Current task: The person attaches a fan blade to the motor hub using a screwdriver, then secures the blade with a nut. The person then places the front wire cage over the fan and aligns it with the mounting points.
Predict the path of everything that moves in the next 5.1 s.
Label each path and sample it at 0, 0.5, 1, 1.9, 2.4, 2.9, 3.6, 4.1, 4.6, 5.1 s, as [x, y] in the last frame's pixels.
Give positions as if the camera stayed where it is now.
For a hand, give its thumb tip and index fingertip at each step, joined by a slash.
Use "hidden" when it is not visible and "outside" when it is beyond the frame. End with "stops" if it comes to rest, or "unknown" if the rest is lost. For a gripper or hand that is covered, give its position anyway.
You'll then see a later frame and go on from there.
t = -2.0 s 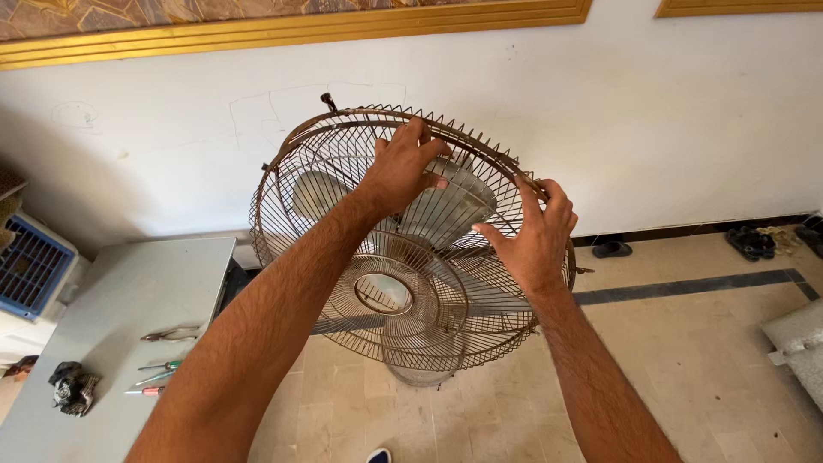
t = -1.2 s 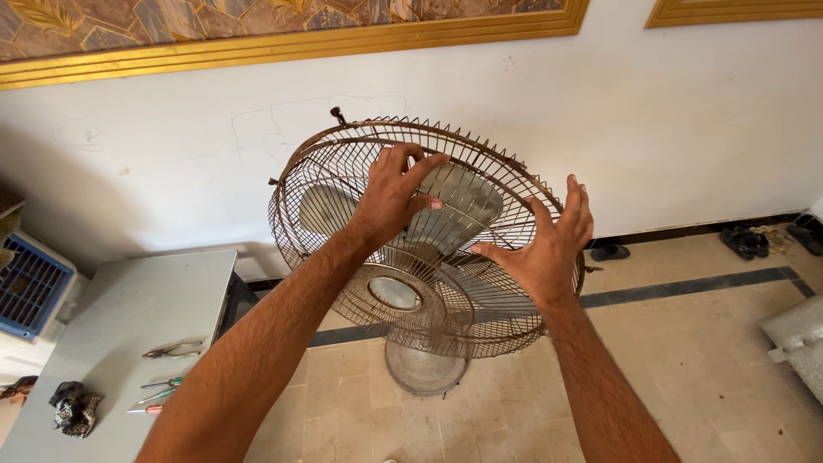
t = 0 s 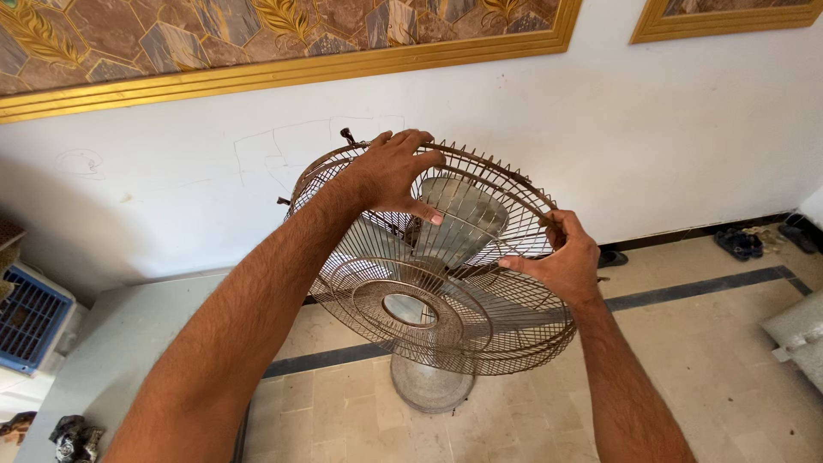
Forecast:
rusty round wire front fan cage: [424, 273] [450, 271] [470, 270] [487, 263] [495, 260] [491, 261] [502, 255] [492, 258] stops
left hand: [442, 225]/[442, 165] [480, 213]/[446, 161] [497, 206]/[444, 168] [498, 209]/[446, 169] [501, 206]/[443, 174] [502, 202]/[448, 166] [503, 204]/[446, 167] [508, 200]/[452, 163] [511, 196]/[469, 139] [504, 196]/[469, 144]
right hand: [501, 260]/[544, 220] [534, 239]/[556, 198] [536, 221]/[539, 174] [546, 191]/[545, 153] [522, 152]/[518, 153] [501, 149]/[517, 151] [526, 220]/[536, 170] [524, 212]/[538, 198] [519, 201]/[533, 200] [518, 197]/[530, 197]

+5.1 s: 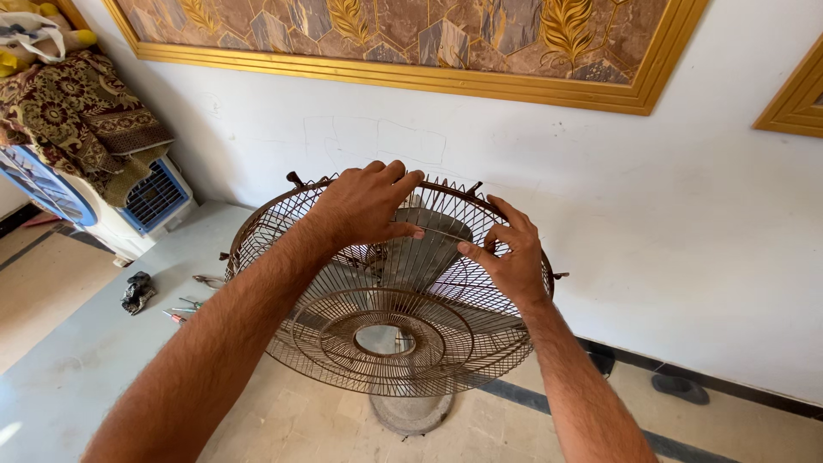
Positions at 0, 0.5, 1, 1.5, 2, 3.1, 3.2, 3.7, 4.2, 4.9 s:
rusty round wire front fan cage: [388, 300] [388, 296] [390, 294] [389, 296] [390, 296] [386, 296] [386, 293] [386, 304] [382, 296] [423, 301]
left hand: [422, 239]/[415, 175] [422, 244]/[413, 178] [423, 243]/[411, 178] [425, 245]/[412, 181] [425, 244]/[412, 181] [423, 244]/[409, 179] [425, 240]/[414, 177] [364, 339]/[359, 321] [318, 392]/[315, 389] [339, 378]/[339, 362]
right hand: [460, 248]/[483, 254] [461, 247]/[494, 225] [447, 255]/[480, 198] [445, 253]/[482, 183] [448, 249]/[483, 202] [445, 251]/[481, 201] [445, 249]/[484, 196] [450, 261]/[496, 219] [434, 328]/[469, 298] [398, 390]/[400, 387]

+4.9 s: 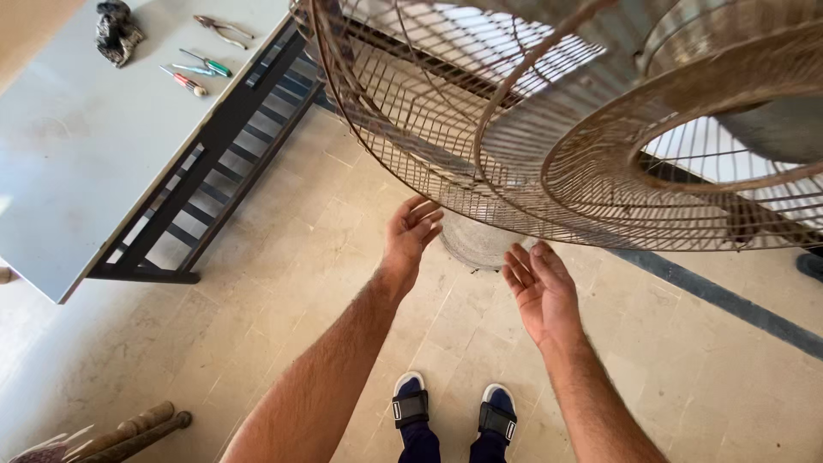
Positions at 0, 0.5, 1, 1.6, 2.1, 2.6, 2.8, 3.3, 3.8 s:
rusty round wire front fan cage: [617, 109] [608, 134] [614, 129] [613, 128] [608, 118] [559, 149] [546, 154] [546, 169] [551, 151]
left hand: [428, 221]/[426, 197] [445, 195]/[446, 182] [460, 185]/[459, 171] [463, 183]/[455, 160] [455, 173]/[462, 162] [462, 184]/[471, 175] [463, 178]/[471, 172] [465, 182]/[472, 177] [466, 167]/[473, 160]
right hand: [536, 254]/[533, 248] [528, 240]/[533, 220] [532, 233]/[545, 215] [537, 232]/[548, 215] [522, 232]/[517, 246] [492, 235]/[509, 237] [498, 221]/[514, 226] [505, 219]/[512, 220] [506, 206]/[514, 209]

